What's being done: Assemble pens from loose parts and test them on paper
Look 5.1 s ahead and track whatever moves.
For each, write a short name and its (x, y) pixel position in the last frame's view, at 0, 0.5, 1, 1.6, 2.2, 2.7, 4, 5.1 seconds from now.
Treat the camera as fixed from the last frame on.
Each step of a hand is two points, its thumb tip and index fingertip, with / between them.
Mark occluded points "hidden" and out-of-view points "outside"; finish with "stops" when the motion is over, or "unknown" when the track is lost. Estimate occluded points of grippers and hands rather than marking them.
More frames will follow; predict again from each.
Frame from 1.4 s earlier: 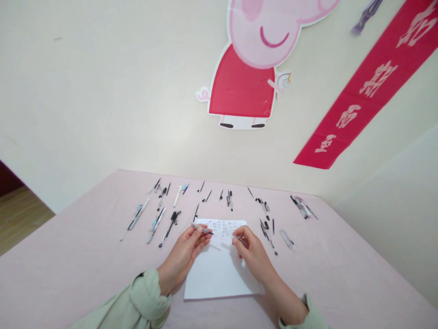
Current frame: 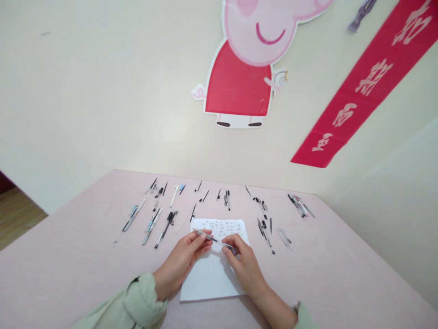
left hand: (208, 234)/(211, 234) (207, 234)/(212, 234) (201, 229)/(211, 231) (203, 234)/(213, 232) (199, 227)/(211, 229) stops
right hand: (225, 248)/(224, 247) (224, 248)/(223, 247) (224, 249)/(222, 247) (226, 244)/(223, 254) (227, 243)/(224, 251) (227, 243)/(223, 248) (231, 244)/(230, 244) (234, 239)/(231, 242)

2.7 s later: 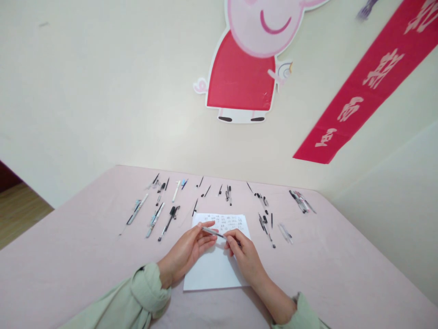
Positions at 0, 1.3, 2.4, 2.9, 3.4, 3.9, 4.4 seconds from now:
right hand: (228, 237)/(225, 241) (232, 238)/(232, 237) (235, 232)/(232, 236) (230, 239)/(228, 242) stops

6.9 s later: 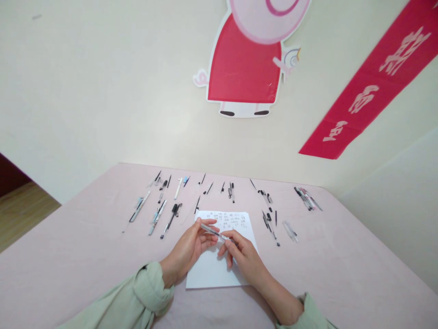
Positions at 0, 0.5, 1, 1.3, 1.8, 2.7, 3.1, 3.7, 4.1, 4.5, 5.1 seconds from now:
clear and black pen end piece: (225, 239) (228, 236) (233, 230) stops
right hand: (225, 241)/(219, 240) (231, 235)/(222, 234) (240, 229)/(228, 225) (240, 229)/(229, 225) stops

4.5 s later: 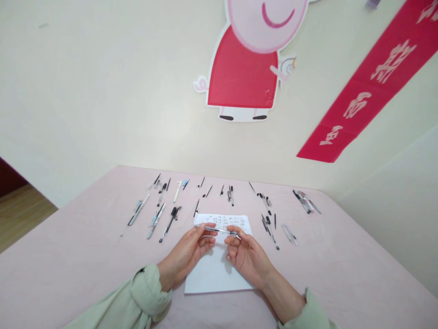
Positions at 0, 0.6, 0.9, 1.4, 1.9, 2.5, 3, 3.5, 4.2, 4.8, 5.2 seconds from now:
clear pen with black ink: (211, 228) (211, 229) (211, 230) (214, 230) (214, 230) (234, 221) (238, 225) (239, 236) (236, 236) stops
left hand: (206, 225)/(213, 226) (206, 225)/(214, 227) (206, 225)/(214, 227) (205, 223)/(213, 226) (205, 223)/(213, 227) (228, 268)/(234, 260) (216, 280)/(229, 283) (230, 296)/(228, 292) (214, 279)/(223, 256) stops
right hand: (239, 233)/(230, 229) (238, 233)/(230, 230) (237, 234)/(231, 231) (240, 231)/(229, 228) (239, 233)/(229, 229) (246, 224)/(245, 227) (247, 223)/(248, 227) (233, 234)/(235, 235) (224, 238)/(226, 240) stops

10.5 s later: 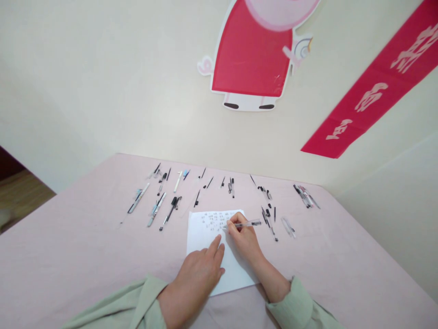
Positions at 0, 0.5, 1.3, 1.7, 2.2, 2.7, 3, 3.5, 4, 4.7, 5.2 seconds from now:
clear pen with black ink: (242, 225) (243, 228) (242, 228) (242, 227) (242, 226) (242, 227) (242, 226) (246, 223) (228, 225) (227, 223) (225, 220)
left hand: (215, 267)/(223, 249) (215, 266)/(223, 248) (215, 266)/(223, 247) (214, 266)/(222, 247) (214, 266)/(222, 247) (213, 266)/(223, 248) (213, 266)/(223, 248) (217, 252)/(221, 244) (216, 235)/(215, 239) (213, 230)/(212, 233) (210, 227)/(211, 229)
right hand: (230, 222)/(232, 228) (231, 227)/(233, 230) (230, 227)/(232, 231) (231, 227)/(233, 230) (232, 225)/(234, 230) (232, 226)/(234, 230) (233, 226)/(235, 230) (234, 218)/(237, 226) (240, 214)/(224, 225) (249, 209)/(227, 218) (249, 208)/(236, 212)

